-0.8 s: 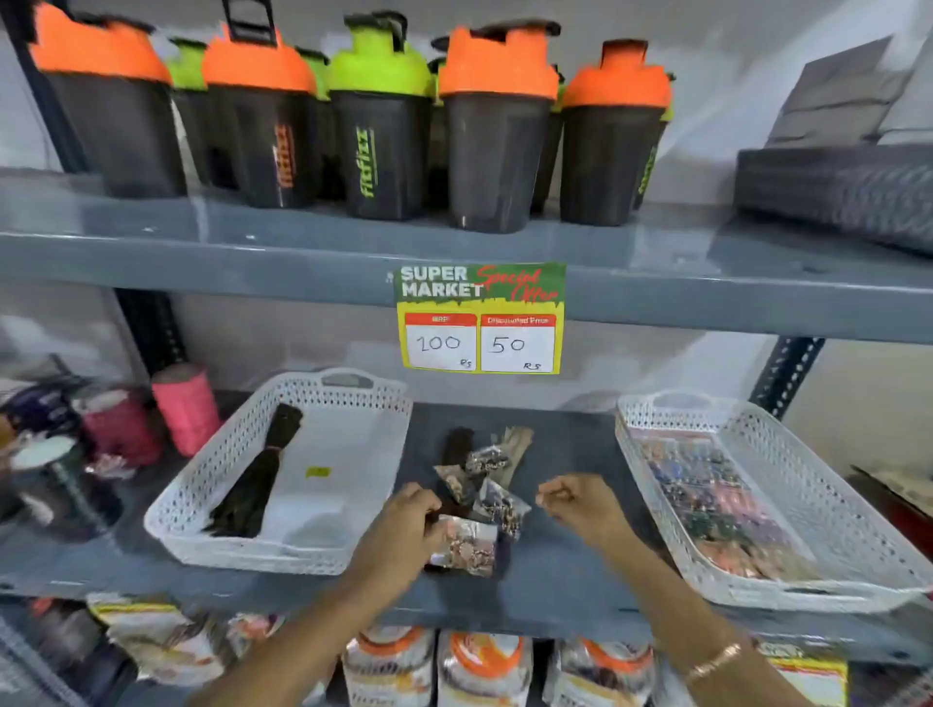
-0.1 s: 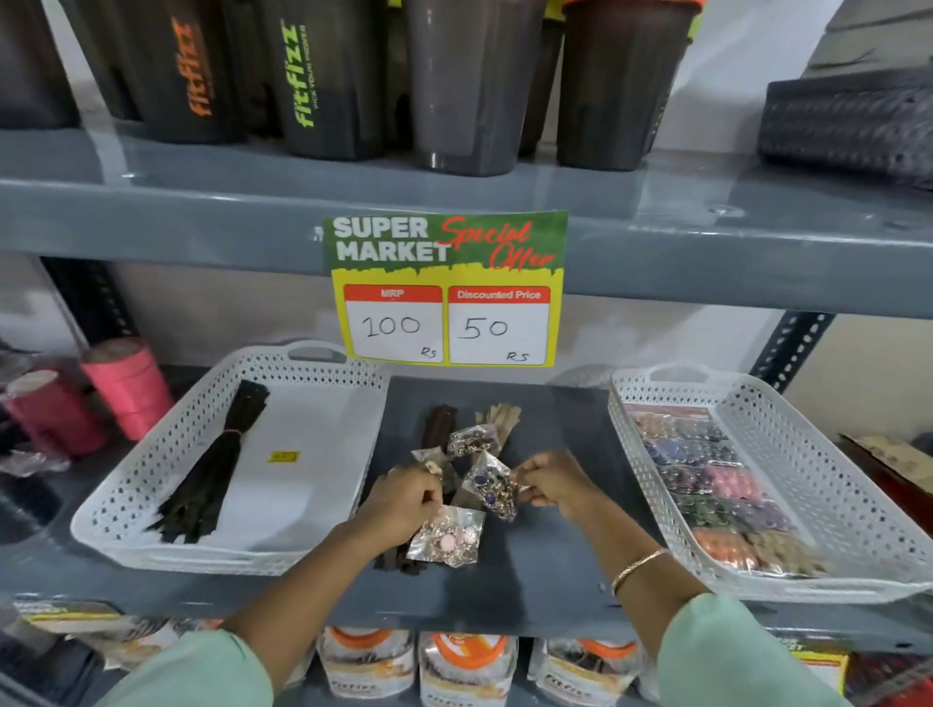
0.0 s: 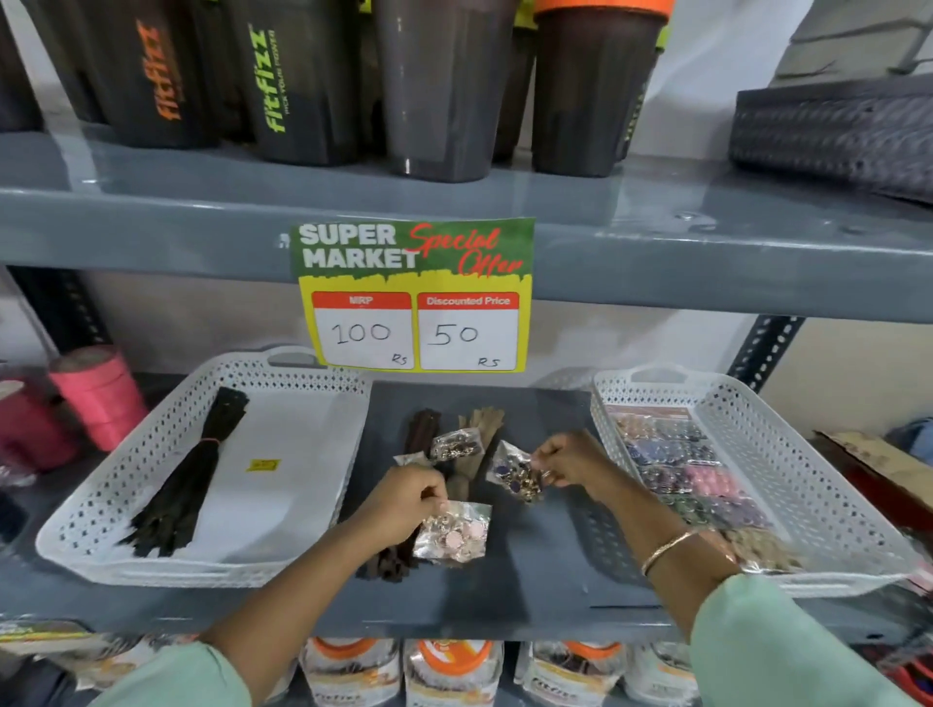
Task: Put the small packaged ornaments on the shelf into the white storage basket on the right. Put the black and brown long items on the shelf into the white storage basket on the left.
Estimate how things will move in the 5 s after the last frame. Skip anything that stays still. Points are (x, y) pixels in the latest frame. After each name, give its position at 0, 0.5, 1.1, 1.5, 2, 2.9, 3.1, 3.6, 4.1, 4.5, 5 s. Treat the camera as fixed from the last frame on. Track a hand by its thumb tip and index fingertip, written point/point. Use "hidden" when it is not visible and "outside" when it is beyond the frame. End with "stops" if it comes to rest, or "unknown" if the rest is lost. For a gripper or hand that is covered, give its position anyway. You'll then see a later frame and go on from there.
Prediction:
packet of pink ornaments: (453, 534) (558, 563) (557, 557) (557, 557) (557, 557) (557, 557) (557, 557) (557, 557) (557, 557) (560, 566) (551, 533)
packet of blue and gold ornaments: (516, 472) (576, 494) stops
packet of silver and dark ornaments: (456, 445) (456, 445) (455, 445) (468, 441) (577, 508) (581, 522) (581, 525) (581, 525) (581, 525) (568, 525) (607, 488)
packet of gold ornaments: (413, 461) (413, 461) (423, 476) (428, 463) (520, 433) (530, 472) (532, 481) stops
dark brown zipper bundle: (415, 445) (415, 445) (415, 445) (415, 445) (415, 445) (414, 485) (409, 492) (398, 495) (382, 487) stops
beige zipper bundle: (469, 464) (469, 464) (469, 464) (469, 464) (469, 464) (469, 464) (473, 487) (431, 499) (431, 490) stops
left hand: (440, 502)/(434, 509) (537, 528)/(532, 531) (416, 451)/(399, 450) (417, 439)/(422, 447) (493, 411)/(500, 417) (409, 461)/(406, 442) (399, 479)/(410, 460) (386, 475)/(384, 467) (535, 522)/(506, 532) (514, 528)/(506, 535) (503, 512)/(520, 514)
right hand: (534, 467)/(533, 471) (587, 461)/(582, 464) (466, 427)/(481, 431) (493, 433)/(499, 433) (601, 473)/(602, 470) (508, 467)/(501, 470) (482, 464)/(481, 463) (447, 475)/(439, 471) (612, 508)/(614, 500) (608, 519)/(605, 498) (617, 487)/(624, 477)

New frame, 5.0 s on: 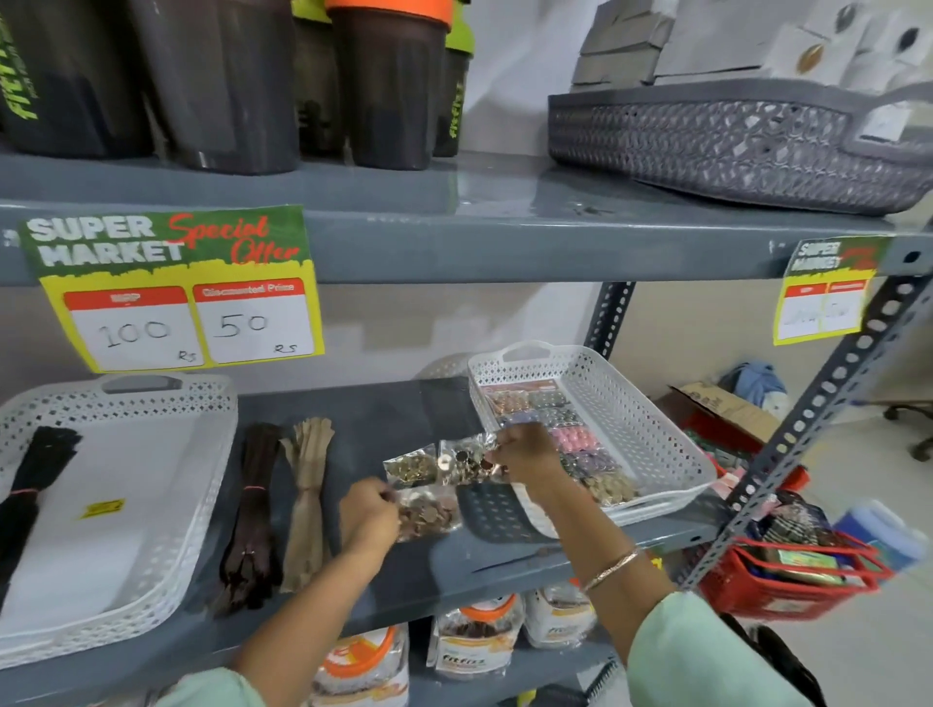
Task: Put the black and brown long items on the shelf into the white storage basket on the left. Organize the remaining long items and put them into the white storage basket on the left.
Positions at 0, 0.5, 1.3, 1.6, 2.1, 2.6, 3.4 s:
packet of pink ornaments: (426, 512) (570, 462) (564, 493) stops
packet of blue and gold ornaments: (455, 465) (455, 465) (455, 465) (455, 465) (459, 470) (578, 398) (587, 448)
packet of silver and dark ornaments: (472, 459) (632, 463) (615, 481) stops
packet of gold ornaments: (411, 466) (411, 466) (411, 466) (411, 466) (403, 461) (515, 404) (542, 450)
left hand: (384, 502)/(401, 501) (518, 438)/(520, 442) (475, 392)/(479, 389) (374, 444)/(373, 456) (380, 455)/(382, 457) (489, 394)/(492, 394) (515, 420)/(522, 418)
right hand: (486, 458)/(493, 448) (637, 442)/(633, 433) (589, 400)/(583, 393) (446, 424)/(439, 425) (451, 442)/(451, 440) (580, 383)/(568, 384) (582, 423)/(565, 423)

